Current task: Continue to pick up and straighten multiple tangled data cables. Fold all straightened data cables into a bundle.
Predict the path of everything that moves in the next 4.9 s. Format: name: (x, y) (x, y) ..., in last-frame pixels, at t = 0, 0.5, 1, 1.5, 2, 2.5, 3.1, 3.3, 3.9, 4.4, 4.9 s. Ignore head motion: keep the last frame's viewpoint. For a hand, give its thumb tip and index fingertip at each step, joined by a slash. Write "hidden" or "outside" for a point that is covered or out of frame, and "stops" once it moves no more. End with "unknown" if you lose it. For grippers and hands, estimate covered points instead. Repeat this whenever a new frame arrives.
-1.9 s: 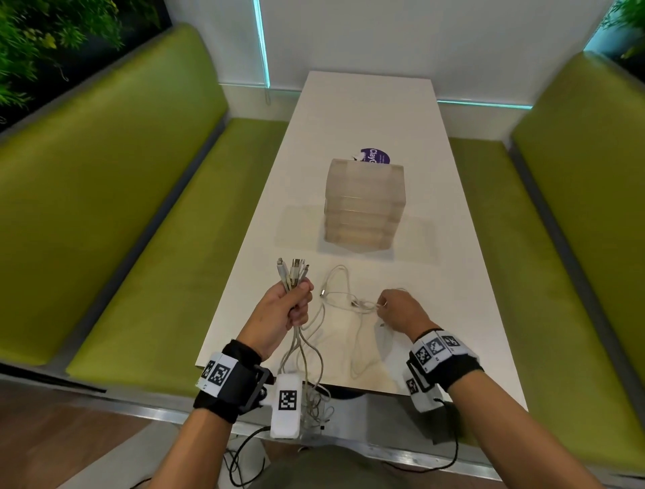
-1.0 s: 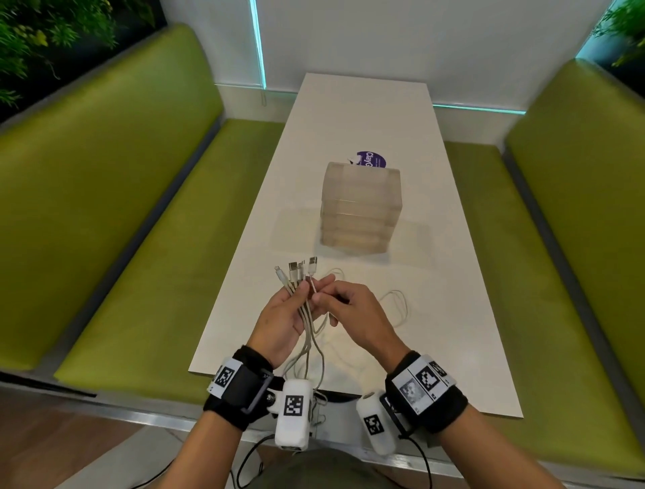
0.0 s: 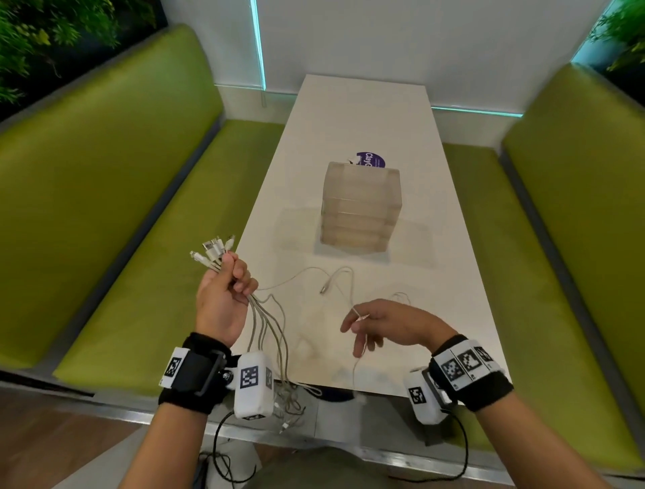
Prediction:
bundle of white data cables: (252, 300) (267, 304) (290, 316) (293, 319) (312, 319) (314, 322) (265, 303) (276, 307) (328, 311) (335, 311) (345, 294)
white data cable: (317, 277) (315, 338) hidden hidden hidden hidden hidden hidden hidden hidden hidden
white data cable: (354, 297) (354, 297) (354, 297) (358, 320) (333, 321) (331, 336) (306, 371) hidden hidden hidden hidden
left hand: (228, 255)/(234, 261) (256, 257)/(263, 265) (284, 274)/(292, 281) (294, 278)/(306, 285) (313, 285)/(332, 282) (310, 284)/(330, 296) (242, 249)/(253, 257) (263, 256)/(274, 266) (352, 305)/(354, 295) (348, 302)/(360, 294) (356, 296)/(352, 314)
right hand: (352, 324)/(345, 332) (342, 386)/(336, 375) (341, 335)/(318, 324) (388, 334)/(382, 336) (319, 298)/(322, 296) (316, 303)/(334, 297) (320, 410)/(314, 409) (324, 394)/(319, 360) (326, 304)/(319, 290) (336, 273)/(318, 275) (343, 259)/(339, 251)

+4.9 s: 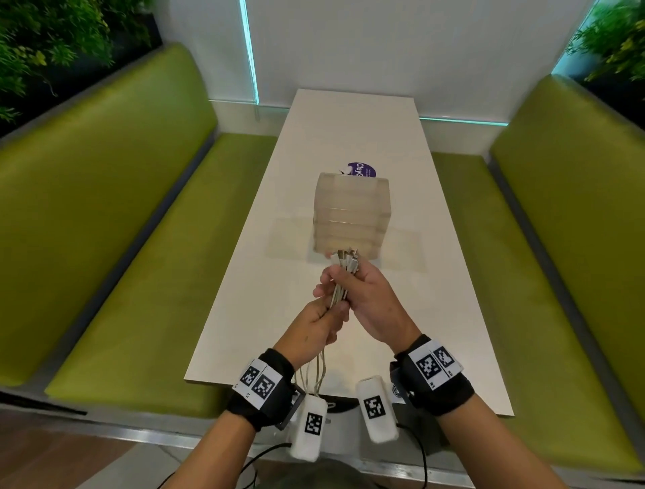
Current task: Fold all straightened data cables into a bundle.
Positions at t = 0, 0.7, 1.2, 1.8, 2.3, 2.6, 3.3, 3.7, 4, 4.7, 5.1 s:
bundle of white data cables: (335, 300) (343, 294) (361, 277) (380, 270) (379, 268) (362, 257) (353, 280) (334, 279) (332, 288) (340, 298) (371, 243)
left hand: (346, 302)/(343, 320) (352, 301)/(338, 322) (340, 320)/(332, 339) (383, 292)/(369, 313) (397, 273)/(394, 272) (367, 263)/(366, 288) (359, 298)/(353, 310) (320, 241)/(343, 239) (320, 243)/(339, 250) (345, 240)/(344, 267) (364, 278)/(371, 278)
right hand: (332, 266)/(329, 259) (334, 226)/(338, 232) (381, 156)/(386, 164) (388, 166)/(395, 175) (373, 182)/(377, 192) (372, 228)/(388, 187) (369, 267)/(385, 282) (329, 266)/(332, 268) (319, 287)/(318, 293) (325, 297)/(332, 327) (360, 240)/(356, 267)

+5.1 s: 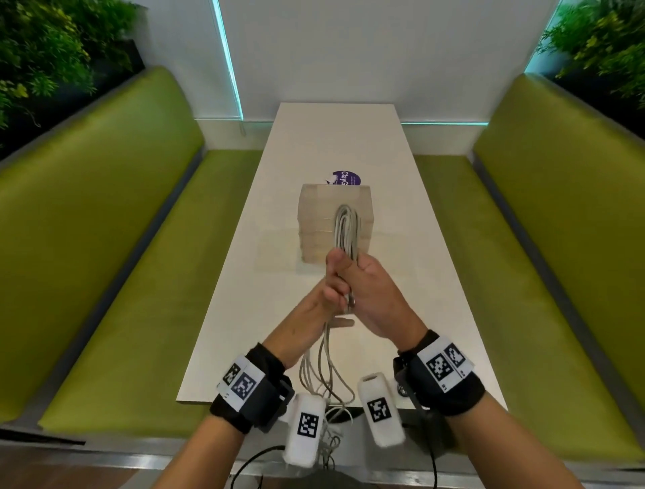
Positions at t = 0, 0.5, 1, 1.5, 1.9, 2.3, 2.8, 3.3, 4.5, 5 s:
bundle of white data cables: (346, 252) (353, 257) (358, 252) (345, 312) (340, 335) (351, 342) (348, 339) (348, 336) (362, 268) (319, 301)
left hand: (338, 288)/(352, 286) (347, 306)/(351, 315) (332, 313)/(329, 339) (300, 286)/(340, 349) (318, 283)/(350, 361) (351, 343)/(334, 368) (346, 340)/(329, 365) (349, 333)/(333, 362) (330, 306)/(337, 328) (295, 271)/(319, 267)
right hand: (334, 250)/(333, 277) (340, 250)/(337, 272) (343, 245)/(341, 266) (350, 321)/(351, 321) (354, 340)/(347, 355) (341, 378)/(335, 372) (339, 362)/(334, 370) (335, 352)/(340, 357) (361, 280)/(381, 288) (299, 328)/(313, 304)

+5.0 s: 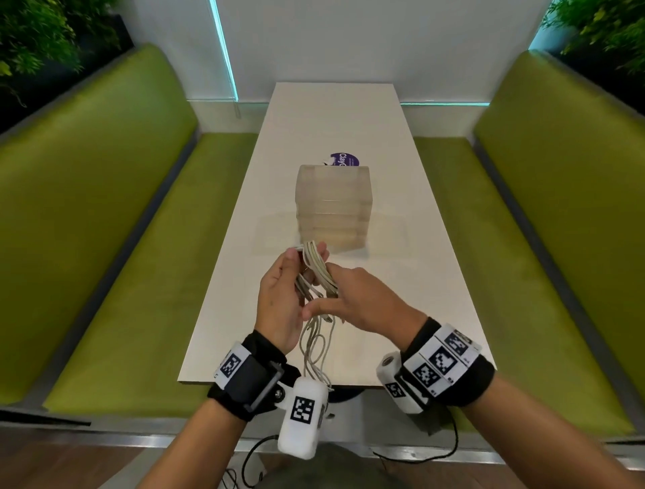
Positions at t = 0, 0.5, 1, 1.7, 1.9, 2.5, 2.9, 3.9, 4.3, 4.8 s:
bundle of white data cables: (317, 280) (317, 291) (323, 303) (357, 249) (377, 228) (394, 224) (399, 210) (394, 210) (369, 222) (361, 241)
left hand: (293, 251)/(317, 247) (336, 272)/(318, 240) (333, 257)/(330, 264) (352, 324)/(356, 312) (340, 333)/(346, 307) (306, 298)/(291, 320) (325, 304)/(316, 335) (332, 311)/(332, 279) (345, 331)/(342, 249) (341, 298)/(333, 318)
right hand: (297, 307)/(312, 284) (306, 303)/(306, 309) (303, 323)/(313, 336) (335, 241)/(335, 266) (359, 217)/(358, 239) (374, 208)/(373, 228) (375, 194)/(376, 215) (372, 198)/(374, 219) (348, 211)/(350, 242) (338, 245)/(352, 264)

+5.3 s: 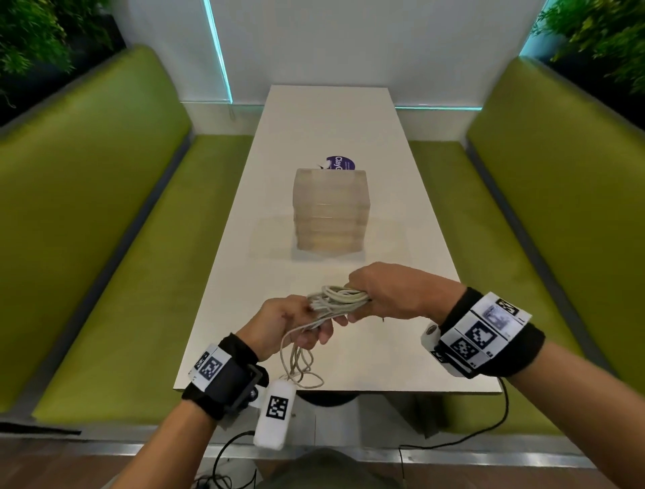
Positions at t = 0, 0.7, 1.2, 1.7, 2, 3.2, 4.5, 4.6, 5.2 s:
bundle of white data cables: (341, 302) (339, 322) (340, 313) (348, 251) (347, 259) (313, 282) (350, 253) (350, 252) (378, 227)
left hand: (312, 315)/(343, 324) (350, 339)/(333, 351) (353, 323)/(332, 339) (300, 272)/(332, 315) (314, 285)/(332, 311) (331, 265)/(316, 249) (338, 290)/(339, 296) (338, 290)/(339, 297) (330, 293)/(326, 318)
right hand: (348, 317)/(352, 316) (340, 344)/(341, 348) (338, 335)/(334, 340) (348, 268)/(357, 269) (345, 274)/(349, 275) (308, 304)/(308, 302) (324, 257)/(336, 271) (326, 256)/(335, 269) (354, 241)/(370, 252)

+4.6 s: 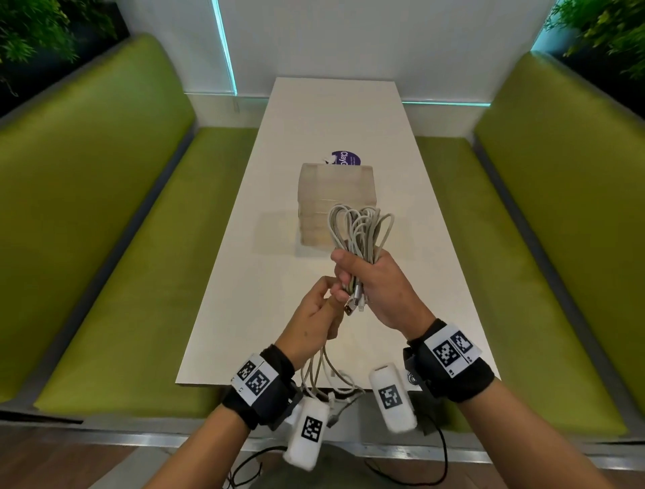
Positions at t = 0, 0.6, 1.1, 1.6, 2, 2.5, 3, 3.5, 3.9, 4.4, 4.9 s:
bundle of white data cables: (358, 250) (387, 225) (363, 285) (347, 340) (359, 334) (358, 324) (370, 267) (349, 266) (327, 269) (335, 266) (322, 281)
left hand: (345, 289)/(345, 295) (337, 292)/(332, 317) (354, 304)/(351, 323) (374, 318)/(369, 348) (370, 347)/(353, 358) (359, 307)/(365, 331) (335, 292)/(336, 328) (298, 241)/(325, 259) (294, 244)/(327, 244) (303, 240)/(337, 243) (330, 251)/(323, 246)
right hand: (333, 254)/(342, 267) (363, 239)/(380, 250) (364, 318)/(379, 314) (362, 322)/(362, 321) (367, 358)/(375, 346) (365, 336)/(374, 334) (369, 285)/(382, 287) (335, 279)/(340, 282) (313, 287)/(325, 275) (328, 286)/(325, 284) (315, 301)/(319, 292)

